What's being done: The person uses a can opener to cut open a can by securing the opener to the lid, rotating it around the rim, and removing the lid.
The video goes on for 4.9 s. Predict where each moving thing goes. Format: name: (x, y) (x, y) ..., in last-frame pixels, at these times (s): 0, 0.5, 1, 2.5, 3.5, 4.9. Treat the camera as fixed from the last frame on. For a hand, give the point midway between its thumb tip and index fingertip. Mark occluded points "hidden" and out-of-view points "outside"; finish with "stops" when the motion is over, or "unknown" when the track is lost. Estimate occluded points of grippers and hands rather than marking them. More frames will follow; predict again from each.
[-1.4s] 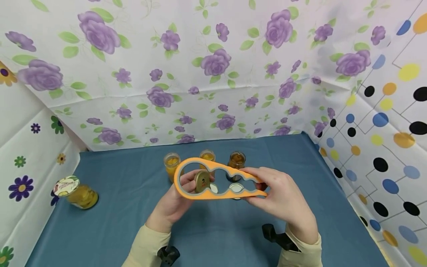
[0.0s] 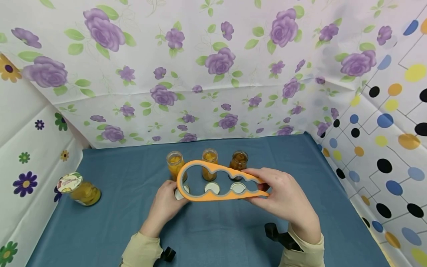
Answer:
left hand: (187, 189) (186, 190) (186, 190) (184, 188) (62, 187) (85, 182)

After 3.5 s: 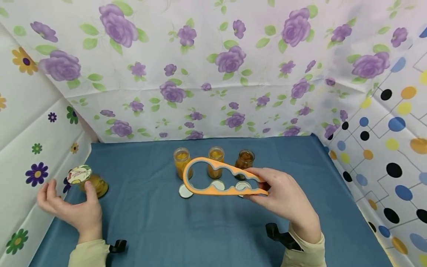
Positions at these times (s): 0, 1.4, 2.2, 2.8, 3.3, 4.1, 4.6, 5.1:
orange jar opener: (225, 178) (227, 178) (228, 177) (229, 173) (229, 173) (231, 182) stops
wide glass jar of yellow fruit: (94, 185) (91, 184) (100, 182) (149, 174) (209, 175) (225, 189) (226, 190) (227, 193)
fruit-patterned lid with white underside: (79, 174) (79, 176) (93, 173) (145, 164) (208, 166) (230, 183) (233, 184) (234, 184)
left hand: (74, 179) (93, 176) (103, 173) (157, 164) (215, 172) (231, 183) stops
right hand: (240, 183) (243, 181) (245, 180) (246, 178) (247, 178) (246, 172) (247, 175) (248, 183)

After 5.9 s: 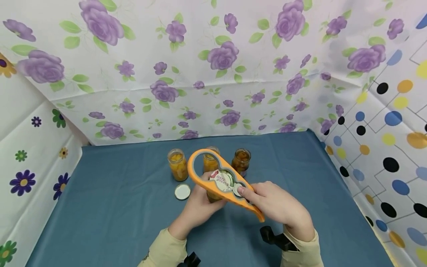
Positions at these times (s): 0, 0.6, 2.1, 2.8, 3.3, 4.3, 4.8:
orange jar opener: (224, 182) (225, 182) (213, 178) (219, 186) (220, 190) (220, 201) (218, 209)
wide glass jar of yellow fruit: (216, 191) (216, 192) (212, 189) (217, 199) (219, 203) (220, 213) (217, 219)
fruit-patterned lid with white underside: (222, 181) (223, 182) (215, 178) (222, 186) (224, 191) (223, 201) (222, 209)
left hand: (223, 183) (223, 184) (219, 181) (225, 193) (227, 196) (226, 211) (222, 221)
right hand: (242, 196) (231, 186) (228, 181) (230, 188) (232, 191) (229, 199) (229, 204)

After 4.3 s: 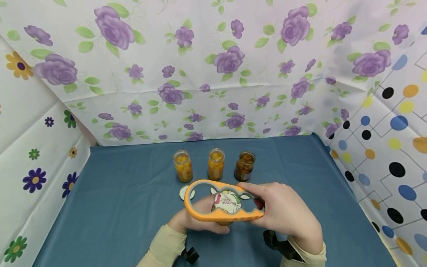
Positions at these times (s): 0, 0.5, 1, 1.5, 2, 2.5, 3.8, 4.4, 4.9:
orange jar opener: (225, 202) (223, 210) (220, 218) (221, 211) (228, 195) (227, 196) (226, 199) (230, 184) (222, 186)
wide glass jar of yellow fruit: (224, 214) (222, 221) (219, 229) (217, 222) (175, 190) (152, 169) stops
fruit-patterned lid with white underside: (228, 202) (226, 209) (223, 217) (225, 210) (231, 196) (231, 197) (230, 199) (234, 186) (224, 187)
left hand: (230, 212) (226, 222) (223, 228) (222, 220) (187, 193) (158, 163) (156, 164) (136, 161) (194, 171)
right hand: (234, 200) (234, 205) (230, 209) (232, 202) (239, 192) (238, 193) (237, 196) (242, 186) (233, 185)

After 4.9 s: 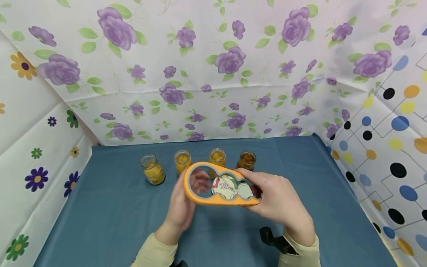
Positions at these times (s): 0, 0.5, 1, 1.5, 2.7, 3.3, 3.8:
orange jar opener: (223, 185) (218, 190) (216, 194) (215, 196) (219, 181) (243, 175) (295, 166)
fruit-patterned lid with white underside: (225, 187) (220, 191) (218, 194) (218, 197) (156, 196) stops
left hand: (195, 170) (212, 180) (215, 183) (215, 184) (160, 191) (159, 191) (146, 185)
right hand: (234, 184) (228, 186) (226, 189) (226, 193) (234, 181) (253, 179) (297, 172)

